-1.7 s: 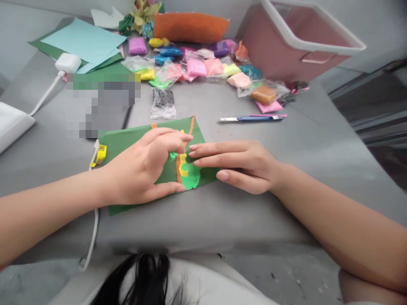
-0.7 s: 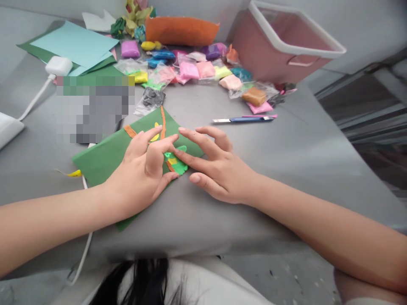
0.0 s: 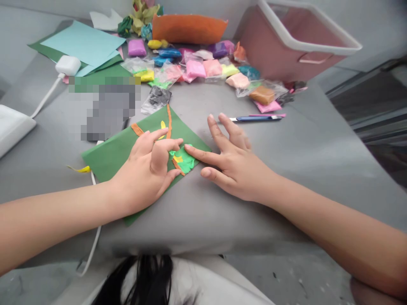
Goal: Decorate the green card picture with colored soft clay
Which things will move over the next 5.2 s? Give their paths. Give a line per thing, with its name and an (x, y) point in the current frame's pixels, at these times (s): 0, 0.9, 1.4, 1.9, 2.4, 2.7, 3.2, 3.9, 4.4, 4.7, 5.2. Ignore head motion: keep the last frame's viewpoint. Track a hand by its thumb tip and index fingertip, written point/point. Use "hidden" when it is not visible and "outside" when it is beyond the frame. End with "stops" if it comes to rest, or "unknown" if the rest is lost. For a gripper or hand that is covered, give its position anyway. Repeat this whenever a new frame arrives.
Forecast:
left hand: (175, 170)/(181, 149) (174, 170)/(182, 152) (173, 167)/(183, 155) (172, 164)/(176, 151) (176, 172)/(181, 158) stops
right hand: (197, 172)/(184, 149) (200, 166)/(188, 144) (212, 153)/(201, 129) (208, 176)/(191, 168) (203, 179)/(187, 170) (204, 174)/(187, 168) (210, 165)/(192, 162) (201, 169)/(186, 162) (203, 168)/(187, 158) (204, 170)/(188, 155) (205, 164)/(192, 150)

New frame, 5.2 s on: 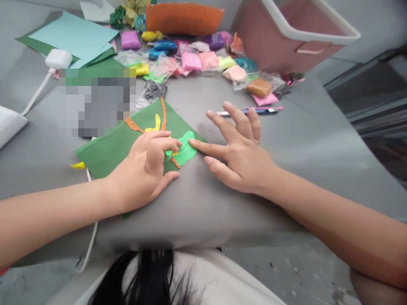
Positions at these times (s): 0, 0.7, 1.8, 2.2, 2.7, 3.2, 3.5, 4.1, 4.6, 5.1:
left hand: (173, 172)/(178, 155) (173, 171)/(177, 155) (173, 170)/(178, 156) (173, 170)/(179, 156) (172, 170)/(179, 155) (173, 169)/(178, 154) (170, 164)/(171, 147) (167, 163)/(169, 149) stops
right hand: (202, 159)/(188, 145) (204, 155)/(190, 142) (198, 140)/(184, 141) (198, 131)/(187, 135) (203, 129)/(189, 129) (208, 135)/(197, 114) (211, 159)/(190, 156) (203, 169)/(186, 165) (212, 161)/(195, 154) (212, 158)/(196, 150)

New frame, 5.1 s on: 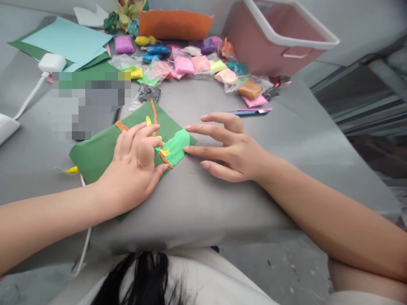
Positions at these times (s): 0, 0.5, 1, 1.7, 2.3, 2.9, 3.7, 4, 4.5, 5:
small piece of green clay: hidden hidden hidden hidden hidden hidden (184, 168) (219, 134) (217, 131) (215, 130)
left hand: (162, 164)/(161, 150) (161, 164)/(161, 151) (159, 165)/(159, 151) (159, 167)/(160, 156) (160, 168)/(161, 155) (171, 152)/(175, 163) (191, 190)/(186, 158) (189, 164)/(192, 154) (168, 150)/(174, 155) (173, 161)/(165, 137)
right hand: (205, 159)/(189, 152) (205, 152)/(191, 148) (199, 139)/(193, 138) (193, 129)/(191, 132) (200, 138)/(185, 136) (196, 123)/(193, 126) (190, 185)/(183, 179) (220, 137)/(212, 136) (203, 135)/(205, 131) (200, 138)/(200, 133)

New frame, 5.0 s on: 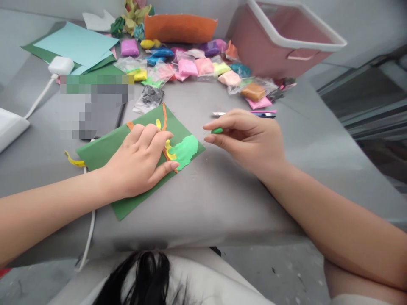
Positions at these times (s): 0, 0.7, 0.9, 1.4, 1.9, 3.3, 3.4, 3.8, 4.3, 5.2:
small piece of green clay: (218, 130) (220, 132) (224, 138) (205, 133) (206, 148) (196, 154) (192, 157) (189, 149) (189, 150) (191, 146)
left hand: (175, 161)/(168, 137) (173, 157)/(159, 132) (171, 157)/(159, 132) (170, 155)/(158, 130) (168, 150)/(181, 153) (192, 164)/(183, 161) (191, 162)/(184, 154) (176, 169)/(179, 150) (180, 167)/(178, 163) (177, 167)/(178, 158)
right hand: (202, 139)/(203, 133) (207, 139)/(203, 130) (204, 144)/(211, 152) (202, 138)/(196, 130) (197, 156)/(201, 155) (194, 165)/(187, 158) (194, 161)/(189, 158) (196, 146)/(192, 147) (193, 145)/(189, 145) (199, 165)/(187, 154)

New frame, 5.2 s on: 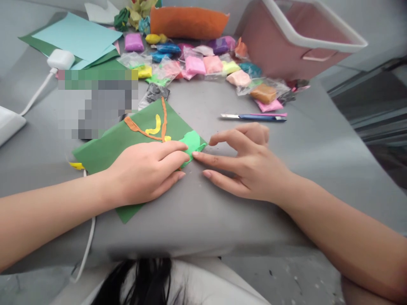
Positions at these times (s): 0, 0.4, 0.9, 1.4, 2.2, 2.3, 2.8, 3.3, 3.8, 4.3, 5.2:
left hand: (182, 172)/(183, 162) (182, 173)/(183, 163) (181, 174)/(183, 163) (183, 174)/(183, 164) (182, 174)/(184, 164) (182, 174)/(183, 164) (181, 173)/(183, 161) (179, 170)/(184, 156) (179, 170)/(183, 156) (175, 166)/(164, 131) (171, 165)/(157, 130)
right hand: (205, 171)/(193, 158) (200, 178)/(190, 166) (208, 164)/(196, 158) (216, 150)/(199, 147) (214, 140)/(200, 138) (214, 140)/(200, 138) (209, 162)/(191, 158) (210, 144)/(196, 144) (214, 134)/(198, 134) (214, 137)/(199, 133) (214, 144)/(199, 147)

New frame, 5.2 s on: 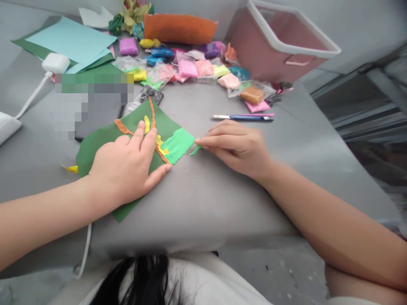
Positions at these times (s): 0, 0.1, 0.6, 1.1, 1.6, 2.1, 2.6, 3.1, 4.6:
green clay scrap: (195, 151) (194, 153) (196, 149) (186, 158) (210, 134) (210, 134) hidden hidden hidden
left hand: (167, 164)/(152, 131) (166, 164)/(152, 131) (166, 164)/(153, 131) (167, 163)/(154, 131) (165, 164)/(154, 133) (171, 163)/(167, 145) (198, 177)/(188, 154) (186, 151)/(179, 159) (175, 149)/(168, 162)
right hand: (207, 143)/(193, 147) (203, 148)/(194, 149) (203, 150)/(199, 153) (191, 158)/(187, 160) (207, 138)/(206, 131) (209, 138)/(203, 136) (193, 174)/(188, 177) (237, 115)/(227, 117) (216, 150)/(198, 146)

